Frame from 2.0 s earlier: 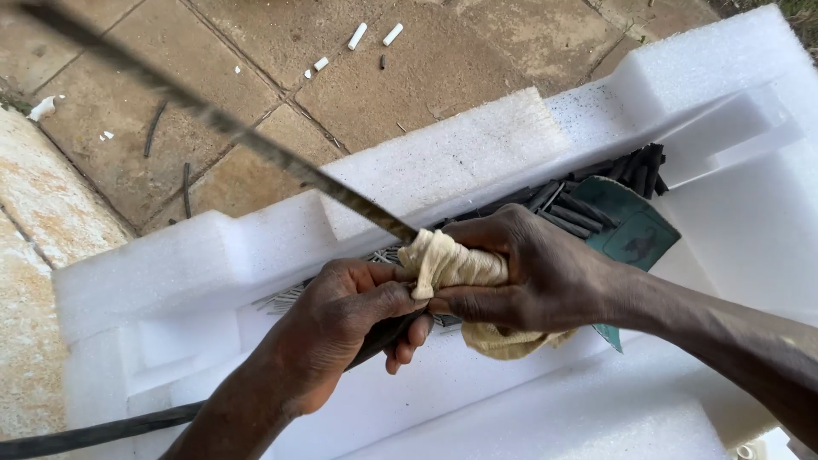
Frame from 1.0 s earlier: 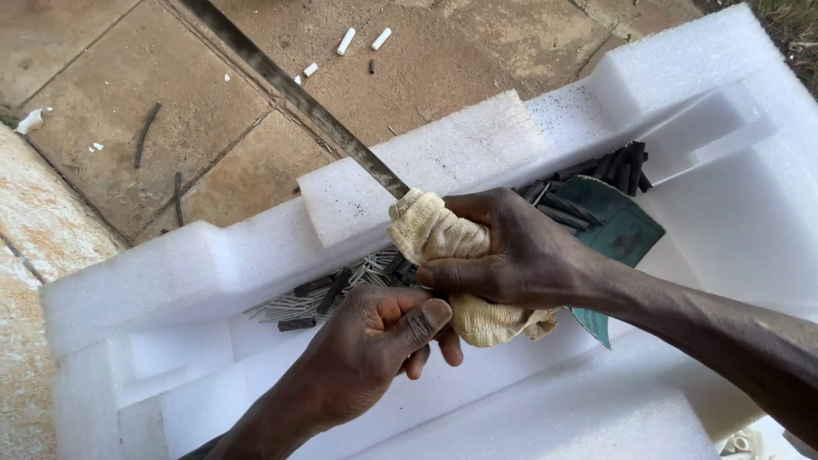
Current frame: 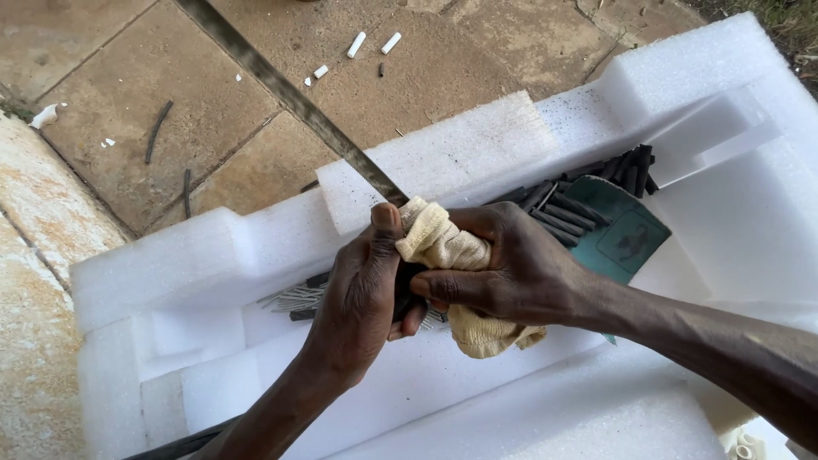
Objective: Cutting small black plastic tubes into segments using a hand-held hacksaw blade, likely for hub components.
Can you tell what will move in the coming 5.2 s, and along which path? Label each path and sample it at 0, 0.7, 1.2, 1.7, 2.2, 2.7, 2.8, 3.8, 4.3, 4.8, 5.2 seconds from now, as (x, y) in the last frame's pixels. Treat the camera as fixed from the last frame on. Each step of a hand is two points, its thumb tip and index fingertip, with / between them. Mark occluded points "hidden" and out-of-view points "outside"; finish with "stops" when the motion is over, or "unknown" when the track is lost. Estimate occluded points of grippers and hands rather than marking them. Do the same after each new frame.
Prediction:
hacksaw blade with cloth-wrapped handle: (358, 160) (515, 82) (450, 104) (425, 148) (428, 151) (452, 160) (455, 158) (421, 128) (411, 127) (423, 130) (496, 180)
long black plastic tube: (211, 436) (261, 274) (258, 216) (289, 208) (300, 217) (314, 208) (317, 208) (324, 210) stops
left hand: (387, 205)/(426, 268) (391, 201)/(389, 173) (380, 175)/(379, 188) (402, 169)/(396, 167) (398, 176)/(401, 176) (429, 168)/(410, 166) (433, 168)/(413, 167) (425, 155)/(422, 154) (408, 162)/(417, 173) (418, 157)/(416, 176) (432, 154)/(425, 171)
right hand: (414, 285)/(423, 276) (487, 139)/(497, 142) (472, 152)/(515, 192) (484, 207)/(526, 231) (485, 215)/(516, 237) (506, 239)/(534, 233) (505, 237)/(536, 234) (480, 186)/(508, 232) (460, 180)/(499, 223) (475, 180)/(525, 202) (527, 229)/(561, 291)

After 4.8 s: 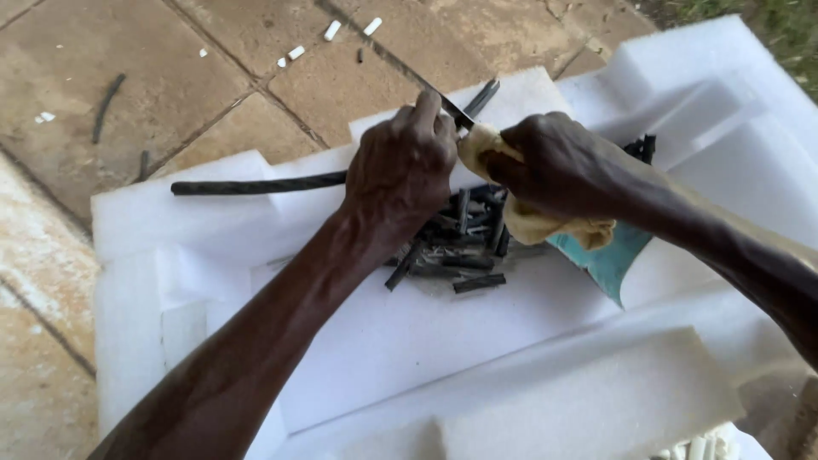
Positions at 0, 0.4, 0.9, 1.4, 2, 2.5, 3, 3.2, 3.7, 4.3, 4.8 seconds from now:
hacksaw blade with cloth-wrapped handle: (441, 100) (508, 154) (527, 165) (540, 179) (536, 175) (538, 177) (527, 171) (475, 126) (495, 145) (467, 118) (515, 153)
long black plastic tube: (332, 179) (338, 178) (339, 179) (341, 181) (343, 184) (348, 185) (343, 180) (350, 186) (355, 190) (350, 189) (359, 191)
left hand: (437, 127)/(433, 146) (450, 124)/(441, 142) (440, 124)/(440, 144) (453, 129)/(443, 141) (448, 134)/(446, 149) (448, 133)/(436, 123) (462, 132)/(444, 132) (443, 154)/(458, 145) (452, 138)/(460, 152) (467, 129)/(466, 139) (447, 150)/(463, 154)
right hand: (490, 152)/(540, 173) (540, 200)/(568, 262) (580, 234)/(598, 252) (592, 252)/(638, 281) (586, 243)/(588, 257) (583, 244)/(597, 264) (571, 241)/(591, 270) (507, 173)/(580, 206) (523, 185)/(548, 229) (489, 162)/(556, 200) (548, 208)/(565, 237)

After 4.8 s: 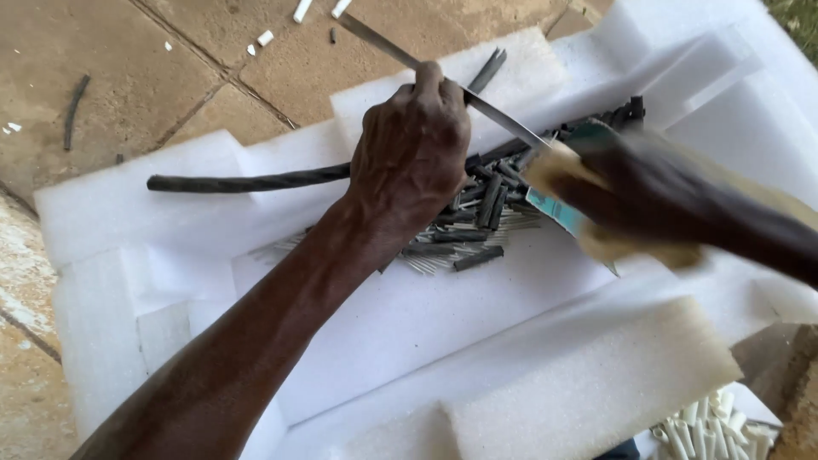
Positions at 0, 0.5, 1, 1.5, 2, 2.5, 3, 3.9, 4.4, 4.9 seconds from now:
hacksaw blade with cloth-wrapped handle: (498, 118) (516, 139) (516, 144) (481, 117) (469, 103) (503, 100) (380, 88) (385, 164) (384, 174) (379, 180)
long black plastic tube: (335, 172) (325, 176) (330, 176) (336, 175) (331, 171) (326, 192) (290, 313) (275, 292) (253, 303) (286, 313)
left hand: (426, 121)/(443, 123) (417, 120)/(433, 124) (454, 117)/(444, 116) (425, 118)/(442, 129) (444, 109)/(432, 113) (477, 138)/(463, 131) (404, 211)/(397, 201) (382, 169)/(366, 215) (350, 166)/(343, 211) (392, 197)/(376, 243)
right hand: (538, 174)/(557, 204) (573, 197)/(572, 238) (567, 217)/(570, 229) (526, 187)/(542, 205) (498, 163)/(532, 203) (543, 190)/(579, 226) (463, 183)/(474, 200) (477, 226)/(489, 217) (473, 234)/(460, 221) (471, 240)/(473, 230)

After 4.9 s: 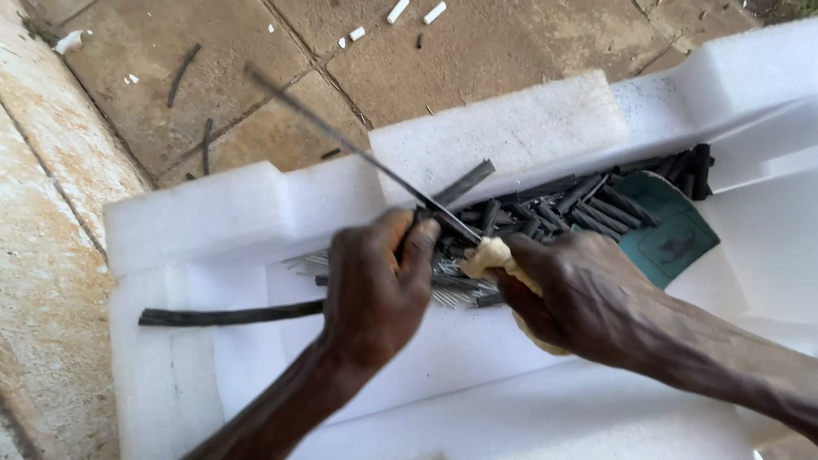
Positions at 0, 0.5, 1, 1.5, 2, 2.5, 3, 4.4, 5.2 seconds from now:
hacksaw blade with cloth-wrapped handle: (426, 199) (428, 199) (414, 194) (418, 201) (419, 201) (414, 198) (491, 142) (474, 134) (421, 187)
long black plastic tube: (312, 308) (288, 290) (293, 292) (307, 295) (334, 305) (326, 303) (289, 294) (326, 320) (385, 329)
left hand: (432, 222)/(406, 262) (408, 202)/(379, 244) (424, 209)/(389, 255) (428, 226)/(401, 264) (459, 251)/(443, 267) (450, 262)/(441, 279) (437, 238)/(420, 243) (505, 295)/(501, 322) (541, 381)/(520, 406)
right hand: (501, 277)/(506, 267) (505, 280)/(509, 272) (504, 272)/(492, 266) (502, 277)/(516, 274) (498, 277)/(481, 275) (500, 274)/(500, 280) (519, 228)/(508, 219) (493, 247)/(504, 245) (515, 308)/(509, 289)

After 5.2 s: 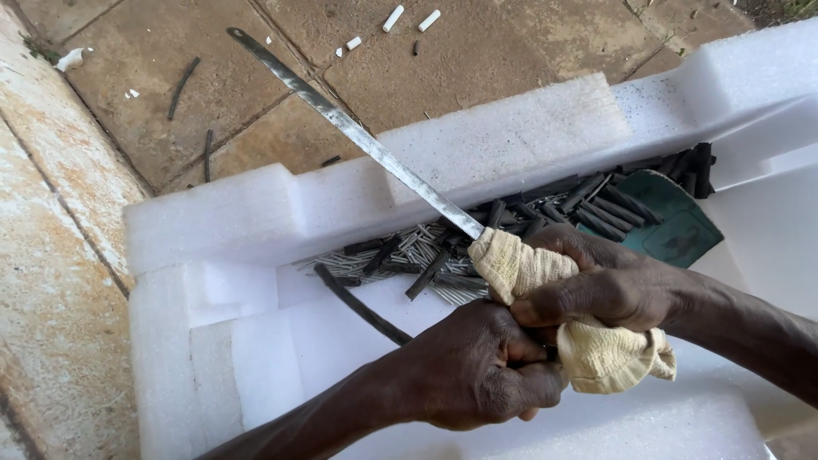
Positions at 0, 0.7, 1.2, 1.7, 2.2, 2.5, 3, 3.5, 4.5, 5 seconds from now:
hacksaw blade with cloth-wrapped handle: (428, 194) (538, 106) (429, 209) (496, 148) (542, 114) (643, 76) (525, 92) (473, 128) (505, 161) (484, 137)
long black plastic tube: (399, 336) (353, 321) (391, 343) (365, 316) (455, 248) (461, 218) (404, 190) (405, 183) (402, 188) (408, 191)
short black tube segment: hidden (532, 221) (548, 371) (559, 279) (548, 282) stops
left hand: (556, 384)/(536, 410) (533, 267)/(507, 312) (578, 387)/(573, 382) (558, 343)/(517, 367) (507, 247)/(489, 282) (503, 214)/(503, 209) (452, 167)/(452, 164) (463, 147)/(447, 143) (461, 143)/(449, 137) (467, 159)/(451, 152)
right hand: (526, 311)/(519, 293) (555, 219)/(500, 210) (554, 358)/(569, 357) (562, 267)/(562, 274) (538, 236)/(561, 228) (585, 152)/(591, 160) (563, 163)/(581, 202) (508, 217)/(542, 232) (546, 219)/(600, 296) (550, 143)/(590, 177)

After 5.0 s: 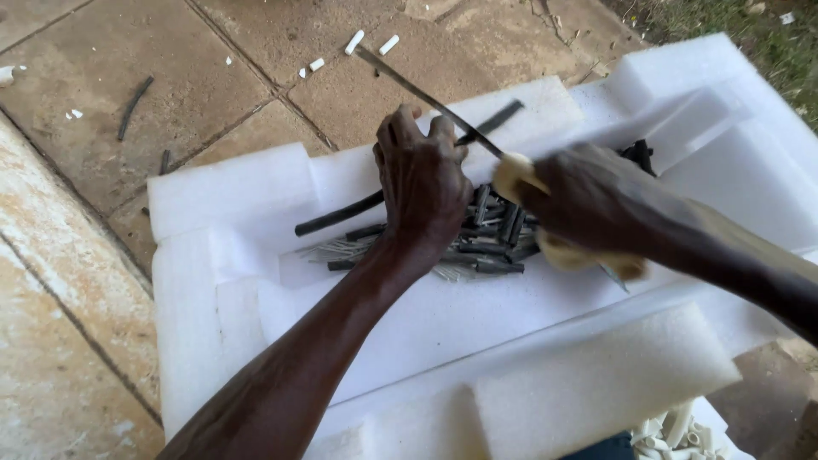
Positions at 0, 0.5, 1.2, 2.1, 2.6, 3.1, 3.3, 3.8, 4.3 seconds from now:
hacksaw blade with cloth-wrapped handle: (470, 132) (460, 116) (512, 168) (456, 120) (457, 124) (458, 126) (487, 152) (469, 139) (448, 126)
left hand: (459, 150)/(445, 144) (466, 150)/(451, 142) (463, 145)/(448, 146) (458, 150)/(443, 148) (451, 155)/(447, 146) (463, 148)/(451, 144) (456, 149)/(443, 148) (458, 156)/(445, 157) (455, 158)/(443, 162)
right hand: (529, 135)/(564, 163) (496, 202)/(521, 205) (554, 253)/(582, 269) (504, 176)/(508, 201) (496, 170)/(531, 196) (485, 173)/(504, 195) (530, 210)/(565, 246) (512, 204)/(533, 228) (508, 194)/(529, 206)

